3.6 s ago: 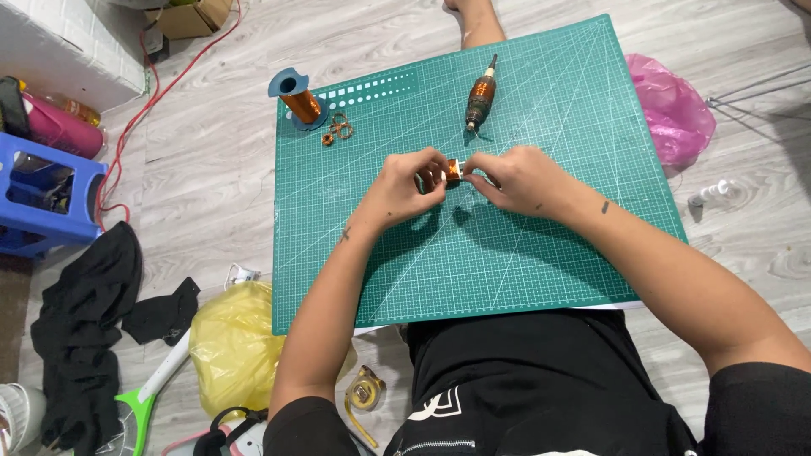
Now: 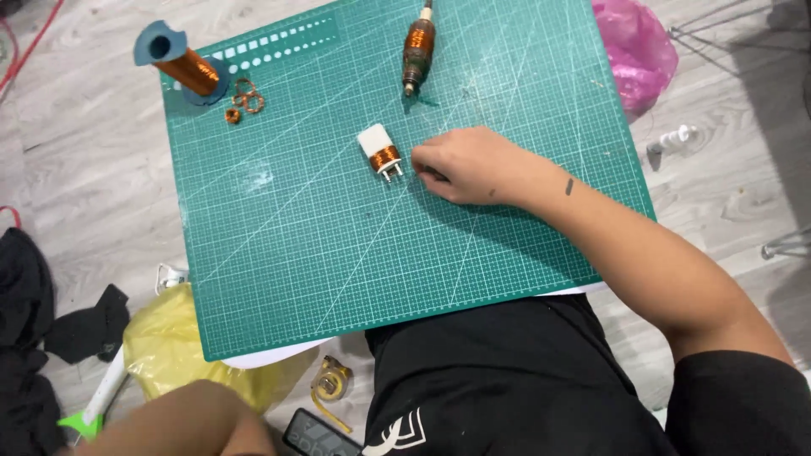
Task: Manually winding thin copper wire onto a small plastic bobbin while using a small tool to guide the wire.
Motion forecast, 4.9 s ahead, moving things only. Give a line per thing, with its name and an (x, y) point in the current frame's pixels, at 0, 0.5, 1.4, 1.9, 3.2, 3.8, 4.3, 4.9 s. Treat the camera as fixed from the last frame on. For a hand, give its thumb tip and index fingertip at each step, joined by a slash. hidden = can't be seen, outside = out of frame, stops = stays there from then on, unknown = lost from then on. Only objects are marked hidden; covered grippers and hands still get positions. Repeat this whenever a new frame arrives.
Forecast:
white plug charger wound with copper wire: (379, 149) (400, 165) (420, 176) (427, 179) (437, 180) (408, 154) (411, 158) (427, 181)
right hand: (430, 178)/(433, 177) (452, 170)/(451, 161) (448, 186)/(443, 180) (453, 178)/(448, 175) (453, 150)/(446, 150) (441, 174)/(441, 178) (439, 181)/(439, 181) (445, 163)/(441, 161)

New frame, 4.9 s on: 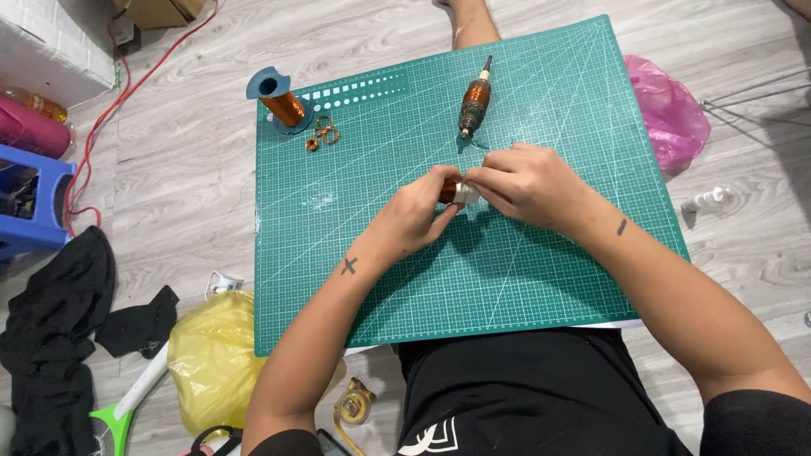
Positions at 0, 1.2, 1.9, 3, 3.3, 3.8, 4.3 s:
white plug charger wound with copper wire: (456, 193) (437, 167) (455, 179) (439, 150) (446, 157) (461, 166) (452, 165)
left hand: (455, 204)/(461, 174) (438, 179)/(440, 146) (457, 191)/(451, 162) (448, 166)/(435, 136) (448, 172)/(442, 142) (463, 180)/(458, 147) (453, 182)/(450, 151)
right hand: (474, 175)/(470, 173) (469, 193)/(460, 192) (483, 182)/(465, 176) (475, 183)/(465, 180) (478, 174)/(467, 172) (495, 152)/(480, 152) (488, 165)/(474, 166)

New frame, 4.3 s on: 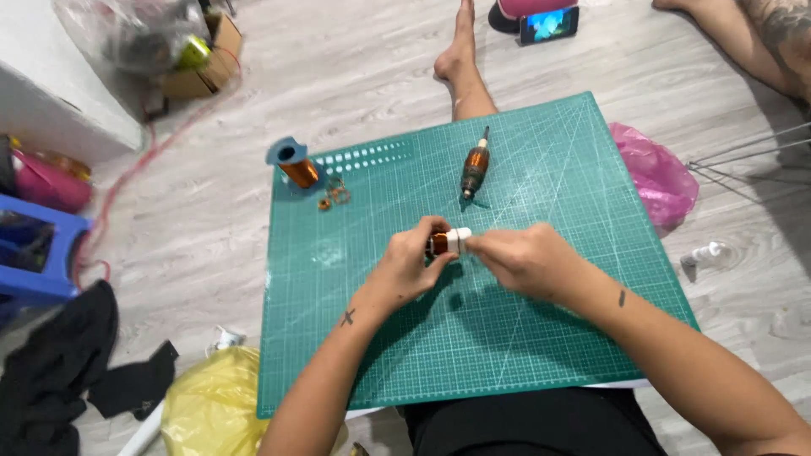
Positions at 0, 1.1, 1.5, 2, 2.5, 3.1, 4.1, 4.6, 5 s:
white plug charger wound with copper wire: (450, 242) (464, 269) (420, 227) (435, 250) (453, 259) (426, 231) (439, 252) (449, 254) (444, 247)
left hand: (452, 257)/(448, 230) (459, 278)/(461, 251) (431, 238)/(415, 215) (436, 265)/(437, 240) (448, 271)/(451, 244) (437, 245)/(423, 219) (440, 265)/(447, 241) (445, 267)/(461, 242) (450, 257)/(455, 234)
right hand: (483, 243)/(470, 244) (479, 232)/(473, 241) (453, 262)/(449, 261) (454, 249)/(453, 249) (466, 236)/(455, 238) (452, 255)/(444, 248) (455, 243)/(454, 241) (463, 234)/(459, 230) (463, 240)/(454, 223)

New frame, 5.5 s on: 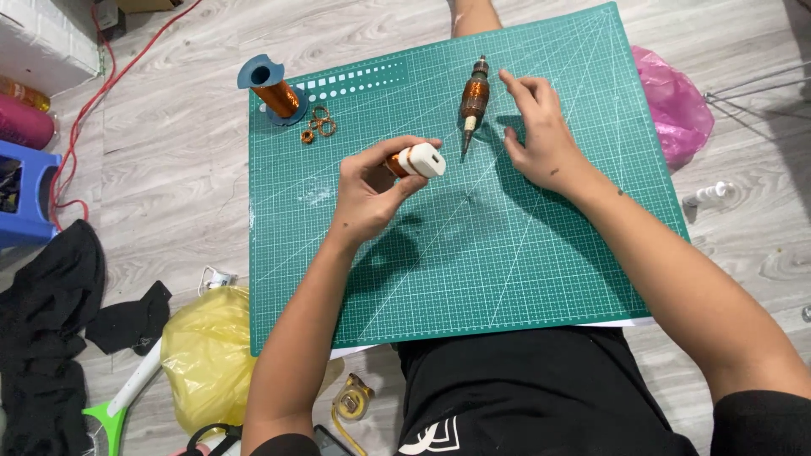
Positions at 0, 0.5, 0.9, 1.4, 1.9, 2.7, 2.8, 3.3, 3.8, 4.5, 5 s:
white plug charger wound with copper wire: (417, 161) (324, 166) (163, 153) hidden hidden (421, 124) (403, 119) (376, 114) (439, 160) (479, 190) (473, 189)
motor armature with copper windings: (475, 100) (477, 104) (479, 101) (556, 75) (575, 56) stops
left hand: (429, 184)/(426, 144) (331, 187)/(327, 140) (177, 181)/(153, 133) outside (1, 314)/(13, 320) (433, 134)/(423, 99) (415, 129)/(406, 100) (388, 119)/(379, 94) (445, 172)/(445, 144) (476, 197)/(484, 173) (477, 192)/(477, 170)
right hand: (516, 130)/(501, 71) (507, 140)/(487, 73) (497, 109)/(479, 80) (587, 72)/(563, 48) (604, 49)/(577, 23) (455, 185)/(431, 165) (457, 181)/(440, 177) (469, 176)/(451, 166) (498, 162)/(460, 160) (507, 129)/(490, 130) (504, 137)/(483, 140)

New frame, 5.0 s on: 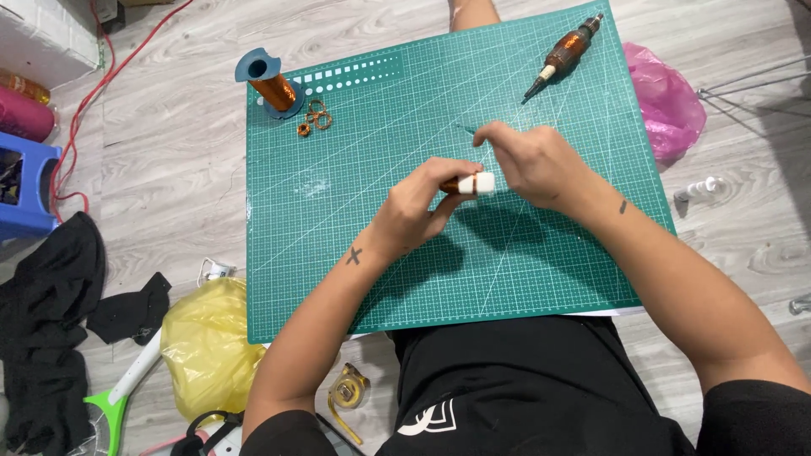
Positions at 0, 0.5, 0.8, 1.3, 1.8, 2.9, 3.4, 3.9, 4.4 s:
white plug charger wound with copper wire: (469, 184) (421, 138) (415, 136) (401, 130) (408, 131) (449, 174) (457, 163) (449, 158) (434, 165)
left hand: (472, 188)/(472, 165) (434, 146)/(418, 122) (427, 140)/(411, 120) (410, 133)/(401, 115) (418, 137)/(406, 117) (454, 189)/(460, 162) (460, 180)/(459, 147) (455, 163)/(468, 142) (461, 175)/(454, 155)
right hand: (499, 133)/(479, 136) (472, 171)/(461, 171) (471, 170)/(460, 169) (474, 168)/(460, 170) (467, 167)/(460, 157) (468, 169)/(471, 169) (480, 155)/(481, 155) (474, 160)/(473, 163) (478, 159)/(473, 167)

